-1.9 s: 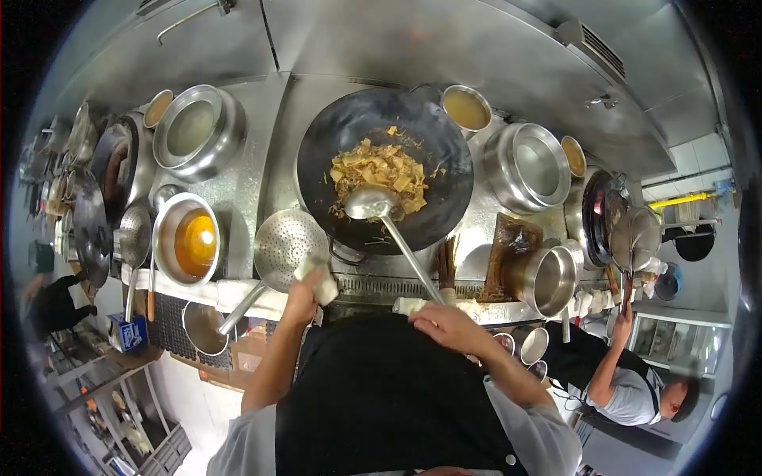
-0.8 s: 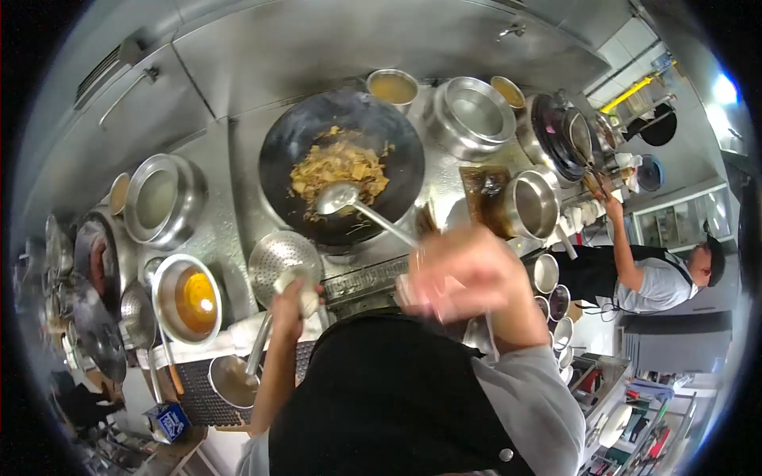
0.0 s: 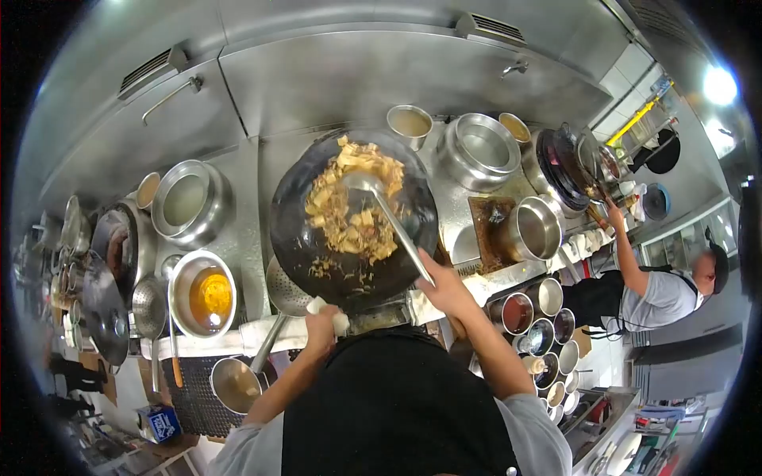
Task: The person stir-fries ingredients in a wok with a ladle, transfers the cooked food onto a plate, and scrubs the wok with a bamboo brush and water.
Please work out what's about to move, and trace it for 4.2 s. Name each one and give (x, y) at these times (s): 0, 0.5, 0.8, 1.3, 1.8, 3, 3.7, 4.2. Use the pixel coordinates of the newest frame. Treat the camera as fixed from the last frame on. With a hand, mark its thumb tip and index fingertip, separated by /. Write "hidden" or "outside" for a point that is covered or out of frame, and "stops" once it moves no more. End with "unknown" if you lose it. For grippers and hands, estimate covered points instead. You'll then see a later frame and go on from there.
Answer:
black wok: (354, 219) (357, 218) (365, 227) (375, 278) stops
steel ladle with wooden handle: (400, 232) (405, 236) (412, 286) (546, 389) (543, 416) (517, 370) (422, 306) (419, 315)
folded white cloth: (330, 315) (331, 314) (338, 307) (366, 370) (365, 409) (321, 388) (304, 435) (338, 470)
golden stir-fry ingredients: (354, 200) (365, 173) (354, 230) (368, 288) (370, 290) (370, 290) (368, 296) (382, 312)
left hand: (336, 297)/(333, 295) (340, 303)/(338, 300) (344, 300)/(343, 299) (358, 356)/(371, 360) (364, 411)/(364, 404) (327, 393)/(319, 389) (314, 433)/(309, 433) (348, 469)/(337, 469)
right hand: (421, 282)/(423, 248) (426, 295)/(431, 263) (430, 340)/(436, 317) (523, 428)/(534, 411) (531, 439)/(540, 427) (504, 429)/(518, 406) (436, 357)/(441, 329) (441, 367)/(445, 338)

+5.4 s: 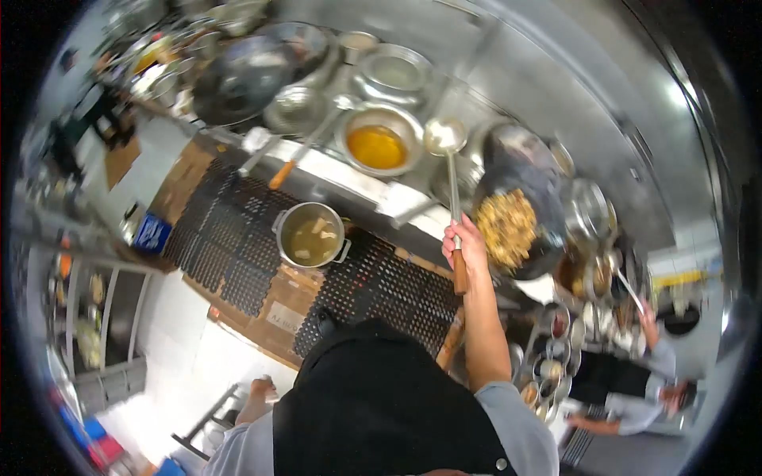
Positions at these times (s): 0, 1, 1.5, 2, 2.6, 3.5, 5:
black wok: (519, 217) (519, 217) (519, 217) (519, 217) (519, 217) (519, 217) (538, 168)
steel ladle with wooden handle: (454, 193) (540, 262) (516, 277) (522, 252) (494, 211) (525, 282) (535, 202)
folded white cloth: hidden (433, 317) (491, 307) (520, 279) (476, 236) (501, 317) (512, 198)
beige squeeze bottle: (551, 369) (551, 369) (551, 369) (554, 367) (525, 279) (559, 372) hidden
golden stir-fry ingredients: (506, 226) (510, 226) (504, 228) (504, 228) (504, 228) (504, 228) (529, 180)
left hand: (272, 371)/(271, 370) (441, 315)/(436, 311) (500, 300)/(497, 300) (531, 278)/(523, 277) (488, 247)/(484, 239) (510, 316)/(506, 312) (520, 190)/(517, 193)
right hand: (454, 220)/(452, 208) (539, 278)/(548, 264) (543, 374)/(552, 381) (553, 356)/(558, 367) (521, 290)/(534, 283) (558, 364)/(566, 370) (546, 231)/(549, 214)

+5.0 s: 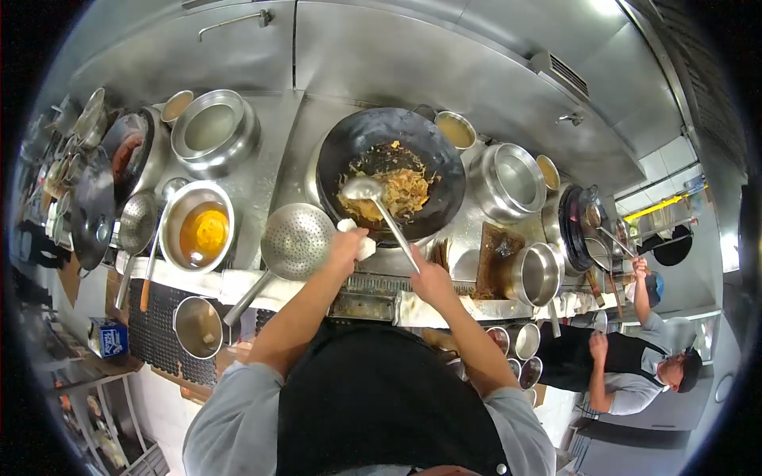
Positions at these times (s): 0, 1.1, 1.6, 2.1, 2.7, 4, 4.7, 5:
black wok: (391, 176) (381, 200) (392, 176) (392, 176) (392, 176) (388, 189) (389, 176) (389, 176)
steel ladle with wooden handle: (394, 228) (424, 236) (448, 224) (409, 232) (409, 234) (420, 236) (407, 233) (407, 233)
folded white cloth: (356, 239) (332, 282) (338, 261) (300, 308) (342, 272) (341, 259) (294, 314) (298, 303)
golden stir-fry ingredients: (391, 193) (404, 160) (379, 182) (371, 187) (395, 185) (399, 154) (378, 178) (378, 178)
left hand: (363, 225)/(364, 227) (343, 268)/(341, 267) (343, 245)/(344, 247) (311, 305)/(310, 301) (342, 254)/(349, 258) (348, 252)/(347, 250) (299, 306)/(300, 303) (305, 301)/(304, 296)
right hand: (414, 270)/(416, 242) (421, 286)/(436, 256) (453, 262)/(461, 238) (416, 270)/(420, 242) (432, 272)/(430, 242) (426, 289)/(435, 259) (397, 178)/(382, 174) (442, 192)/(422, 183)

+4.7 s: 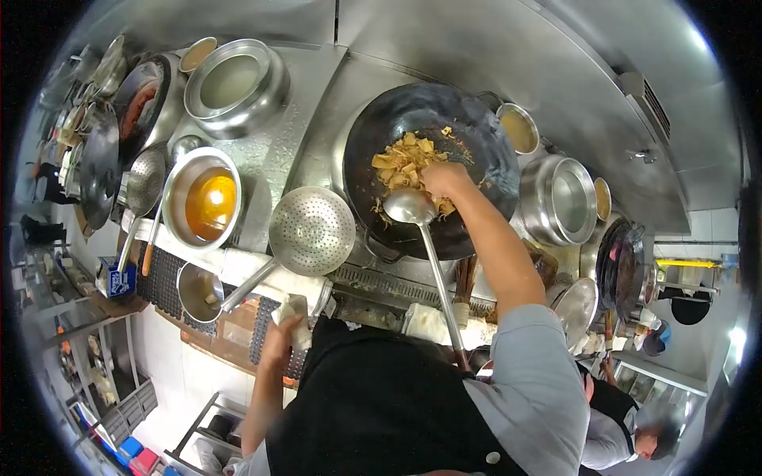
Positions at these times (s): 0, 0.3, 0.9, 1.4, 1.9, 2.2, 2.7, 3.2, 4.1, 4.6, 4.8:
black wok: (430, 171) (430, 171) (430, 171) (422, 192) (428, 190) (431, 186) (401, 221) (408, 220) (392, 312) stops
steel ladle with wooden handle: (435, 268) (435, 268) (437, 268) (450, 249) (449, 271) (424, 314) (435, 288) (456, 280) (415, 364) (437, 316) (385, 347)
folded white cloth: (293, 320) (298, 311) (370, 256) (350, 281) (354, 270) (364, 247) (325, 309) (329, 307) (322, 377) (279, 410) (308, 403)
golden stir-fry ingredients: (411, 170) (411, 170) (411, 170) (431, 173) (426, 185) (421, 196) (430, 171) (437, 188) (378, 331) (378, 334) (380, 350)
left hand: (299, 314)/(302, 307) (305, 312)/(307, 303) (370, 232)/(382, 248) (361, 273)/(363, 271) (365, 267)/(365, 263) (371, 240)/(373, 241) (342, 295)/(341, 289) (346, 300)/(345, 292) (318, 366)/(328, 366) (284, 404)/(286, 399) (310, 395)/(316, 391)
right hand: (440, 180)/(423, 170) (491, 308)/(468, 296) (449, 320)/(461, 302) (436, 313)/(458, 289) (439, 330)/(456, 306) (415, 364)/(438, 343) (424, 352)/(448, 323) (429, 350)/(455, 326) (406, 408)/(426, 387) (422, 365)/(443, 341) (401, 393)/(402, 371)

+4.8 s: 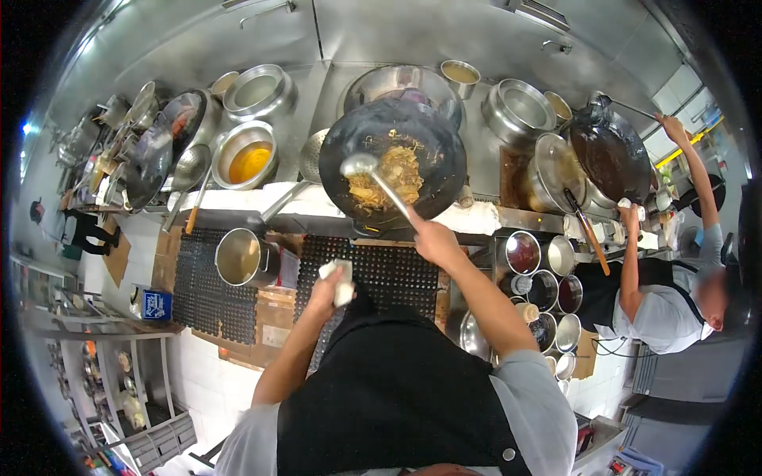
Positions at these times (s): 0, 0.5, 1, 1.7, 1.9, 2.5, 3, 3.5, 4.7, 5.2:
black wok: (393, 164) (391, 160) (383, 104) (382, 102) (389, 99) (392, 111) (360, 163) (374, 317) outside outside
steel ladle with wooden handle: (399, 203) (426, 237) (416, 113) (406, 113) (395, 140) (449, 135) (340, 211) (339, 375) outside outside
folded white cloth: (338, 281) (364, 231) (351, 165) (336, 162) (350, 143) (345, 151) (290, 197) (291, 287) (285, 470) (288, 457)
golden stir-fry ingredients: (388, 177) (389, 170) (389, 72) (390, 81) (382, 93) (385, 111) (344, 162) (369, 317) outside outside
left hand: (338, 263)/(345, 268) (370, 216)/(370, 217) (359, 153)/(362, 154) (347, 155)/(348, 156) (355, 137)/(358, 139) (354, 146)/(351, 147) (300, 195)/(301, 194) (298, 294)/(300, 294) (289, 475)/(291, 474) (294, 464)/(296, 461)
right hand: (423, 234)/(415, 205) (452, 292)/(456, 255) (425, 156)/(429, 128) (409, 153)/(418, 126) (404, 179)/(415, 158) (438, 170)/(454, 156) (332, 235)/(341, 225) (302, 398)/(328, 386) outside outside

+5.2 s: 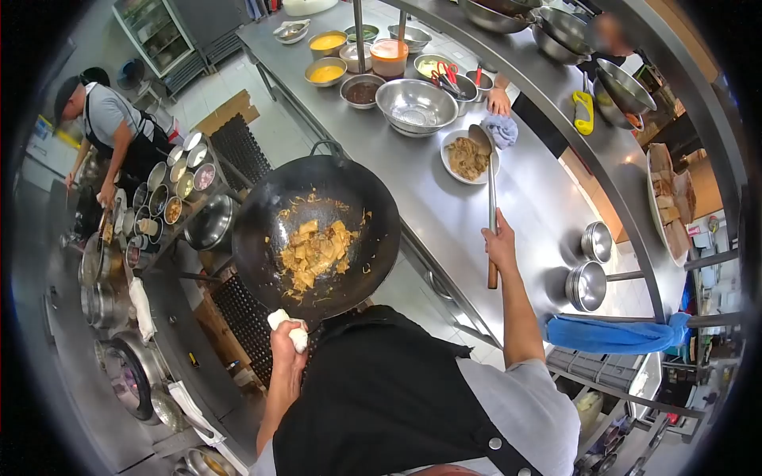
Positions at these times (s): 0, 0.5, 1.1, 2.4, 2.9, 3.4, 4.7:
black wok: (317, 238) (324, 238) (324, 256) (245, 313) (235, 322) (239, 314) (203, 289)
steel ladle with wooden handle: (492, 199) (494, 200) (474, 250) (305, 310) (287, 308) (298, 296) (278, 312)
folded white cloth: (289, 330) (288, 327) (288, 343) (247, 375) (232, 383) (235, 383) (231, 353)
golden stir-fry ingredients: (317, 253) (323, 252) (322, 271) (238, 311) (235, 330) (244, 327) (217, 312)
left hand: (293, 320)/(293, 318) (293, 319)/(297, 317) (292, 334)/(295, 333) (250, 369)/(248, 366) (234, 378)/(234, 375) (238, 378)/(237, 374) (228, 346)/(221, 340)
right hand: (485, 228)/(498, 207) (483, 236)/(497, 216) (468, 286)/(479, 261) (317, 349)/(320, 313) (315, 351)/(305, 316) (340, 338)/(322, 308) (298, 340)/(294, 314)

